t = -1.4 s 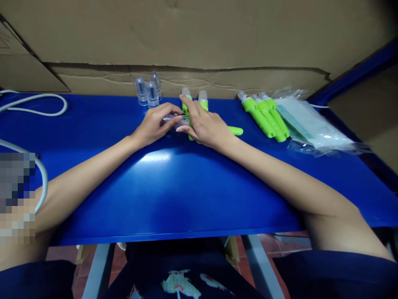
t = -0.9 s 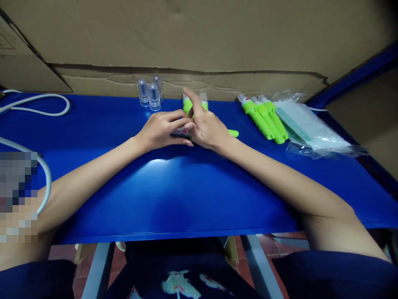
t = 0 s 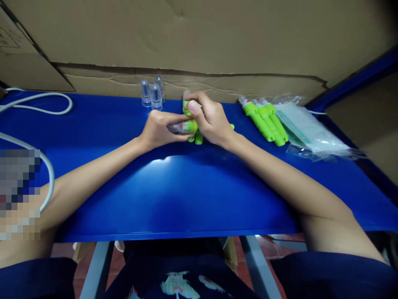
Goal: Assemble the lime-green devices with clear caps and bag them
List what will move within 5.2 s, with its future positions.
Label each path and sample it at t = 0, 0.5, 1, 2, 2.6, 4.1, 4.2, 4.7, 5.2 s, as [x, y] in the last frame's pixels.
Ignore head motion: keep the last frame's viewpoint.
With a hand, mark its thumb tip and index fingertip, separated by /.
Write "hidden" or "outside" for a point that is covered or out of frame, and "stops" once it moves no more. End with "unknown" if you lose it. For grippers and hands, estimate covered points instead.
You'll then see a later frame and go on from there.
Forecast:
lime-green device: [199, 127] [188, 104] [190, 114] [189, 116] [186, 112] [186, 115] [187, 115] [187, 117] [184, 121]
clear plastic cap: [179, 128] [158, 109] [162, 116] [162, 117] [157, 113] [160, 119] stops
left hand: [192, 134]/[192, 120] [176, 114]/[168, 103] [179, 125]/[175, 106] [178, 124]/[170, 111] [172, 108]/[161, 114] [177, 120]/[164, 117] [177, 120]/[164, 117] [178, 122]/[164, 119] [172, 110]/[163, 121]
right hand: [191, 105]/[181, 102] [199, 111]/[198, 98] [212, 111]/[205, 114] [207, 115]/[203, 114] [201, 121]/[200, 106] [201, 123]/[198, 109] [201, 123]/[198, 109] [201, 125]/[199, 111] [198, 127]/[197, 119]

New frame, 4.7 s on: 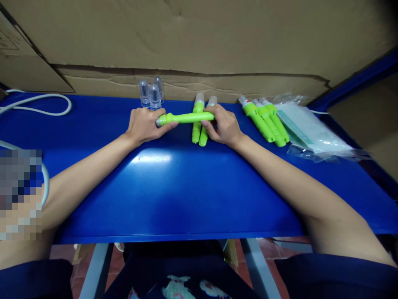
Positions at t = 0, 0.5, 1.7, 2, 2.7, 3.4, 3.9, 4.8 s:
lime-green device: [187, 118] [184, 121] [187, 121] [187, 121] [184, 126] [183, 123] [185, 120] [188, 119]
clear plastic cap: [159, 122] [157, 120] [161, 124] [162, 124] [164, 109] [184, 101] [185, 99] [187, 96]
left hand: [177, 122]/[164, 120] [170, 111]/[162, 122] [178, 123]/[165, 123] [178, 123]/[165, 121] [177, 125]/[175, 107] [162, 113]/[166, 81] [164, 118]/[168, 88] [162, 116]/[169, 89]
right hand: [201, 126]/[198, 112] [197, 127]/[197, 120] [202, 121]/[199, 118] [200, 124]/[198, 118] [186, 141]/[182, 130] [175, 147]/[172, 130] [175, 144]/[173, 126] [176, 137]/[180, 128]

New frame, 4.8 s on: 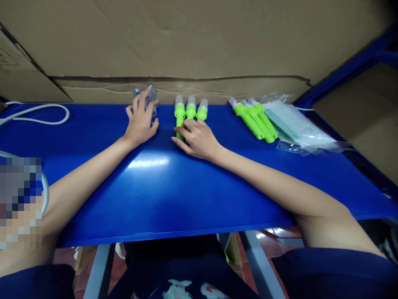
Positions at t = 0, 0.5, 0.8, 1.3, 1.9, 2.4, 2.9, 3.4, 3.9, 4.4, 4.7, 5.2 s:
lime-green device: [248, 120] [248, 120] [249, 118] [247, 119] [240, 119] [203, 114] [199, 120] [199, 124] [197, 125] [182, 116] [182, 114] [183, 118]
clear plastic cap: [150, 101] [150, 101] [150, 101] [146, 104] [151, 110] [151, 111] [155, 113] [169, 123] [168, 125] [149, 116] [149, 116] [153, 120]
left hand: [157, 121]/[162, 95] [158, 116]/[159, 100] [154, 114]/[157, 100] [154, 114]/[157, 101] [162, 119]/[157, 98] [165, 116]/[152, 97] [169, 120]/[159, 101] [177, 131]/[177, 116] [182, 133]/[173, 120] [162, 109]/[157, 115] [163, 108]/[157, 115] [171, 118]/[161, 118]
right hand: [171, 139]/[174, 131] [205, 106]/[208, 100] [235, 109]/[242, 101] [234, 112]/[241, 106] [225, 112]/[234, 107] [190, 115]/[191, 99] [185, 123]/[181, 107] [179, 127]/[178, 109] [181, 125]/[169, 116] [185, 121]/[187, 109] [192, 119]/[190, 109] [197, 124]/[190, 108]

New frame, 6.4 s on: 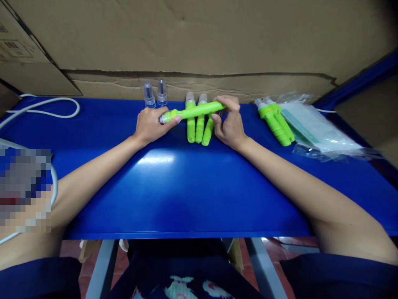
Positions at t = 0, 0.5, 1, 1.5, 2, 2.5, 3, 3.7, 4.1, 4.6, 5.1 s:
lime-green device: [197, 110] [193, 116] [196, 118] [194, 118] [193, 121] [191, 122] [193, 123] [231, 100] [243, 93] [254, 87] [226, 120]
clear plastic cap: [163, 120] [163, 120] [166, 123] [167, 123] [165, 123] [163, 123] [162, 123] [189, 128] [206, 119] [225, 108] [216, 101]
left hand: [180, 116]/[167, 122] [183, 121]/[166, 121] [184, 127]/[167, 126] [184, 124]/[168, 128] [184, 122]/[166, 125] [182, 123]/[164, 122] [176, 118]/[163, 124] [178, 113]/[174, 112] [177, 112]/[174, 117] [178, 112]/[173, 119] [178, 112]/[172, 120]
right hand: [212, 120]/[211, 99] [212, 121]/[206, 110] [213, 119]/[209, 103] [208, 123]/[206, 112] [205, 124]/[206, 119] [203, 117]/[207, 125] [202, 116]/[213, 131] [239, 73]/[247, 90] unknown

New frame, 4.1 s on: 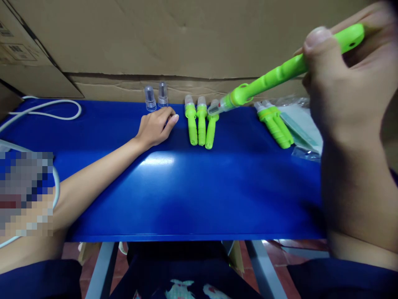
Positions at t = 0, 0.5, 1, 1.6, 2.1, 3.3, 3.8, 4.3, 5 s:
lime-green device: [244, 97] [254, 91] [227, 122] [225, 126] stops
lime-green device: [274, 127] [274, 127] [274, 127] [274, 127] [276, 127] [255, 128] [255, 119] [232, 111] [223, 120]
clear plastic cap: [207, 121] [225, 111] [216, 104] stops
clear plastic cap: [150, 99] [150, 99] [150, 99] [150, 99] [155, 100] [172, 107] [173, 109] [179, 111] [182, 121]
left hand: [179, 114]/[175, 119] [179, 115]/[173, 121] [179, 115]/[173, 122] [161, 106]/[157, 92] [162, 107]/[164, 98] [172, 115]/[170, 101] [178, 116]/[170, 111] [182, 123]/[184, 103] [183, 130]/[191, 109]

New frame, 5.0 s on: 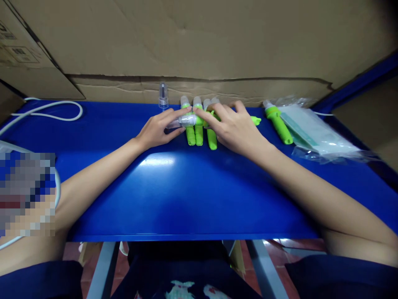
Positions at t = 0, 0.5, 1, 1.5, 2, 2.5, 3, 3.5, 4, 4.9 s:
lime-green device: [223, 120] [215, 127] [210, 132] [210, 135] [196, 105] [197, 105] [198, 114] [194, 111] [195, 113] [195, 119]
clear plastic cap: [182, 121] [180, 129] [185, 132] [183, 127] [166, 113] [165, 114] [166, 116] [163, 114] [165, 118] [164, 122]
left hand: [183, 131]/[191, 110] [187, 137]/[190, 118] [193, 142]/[191, 122] [194, 140]/[197, 122] [180, 119]/[174, 103] [181, 120]/[175, 105] [185, 127]/[174, 109] [176, 115]/[170, 111] [184, 125]/[170, 114] [179, 116]/[167, 124]
right hand: [211, 122]/[194, 106] [199, 131]/[195, 117] [195, 137]/[194, 122] [193, 134]/[196, 115] [215, 109]/[212, 95] [218, 106]/[215, 97] [219, 105]/[215, 115] [209, 112]/[209, 100] [211, 112]/[211, 104] [208, 124]/[206, 114]

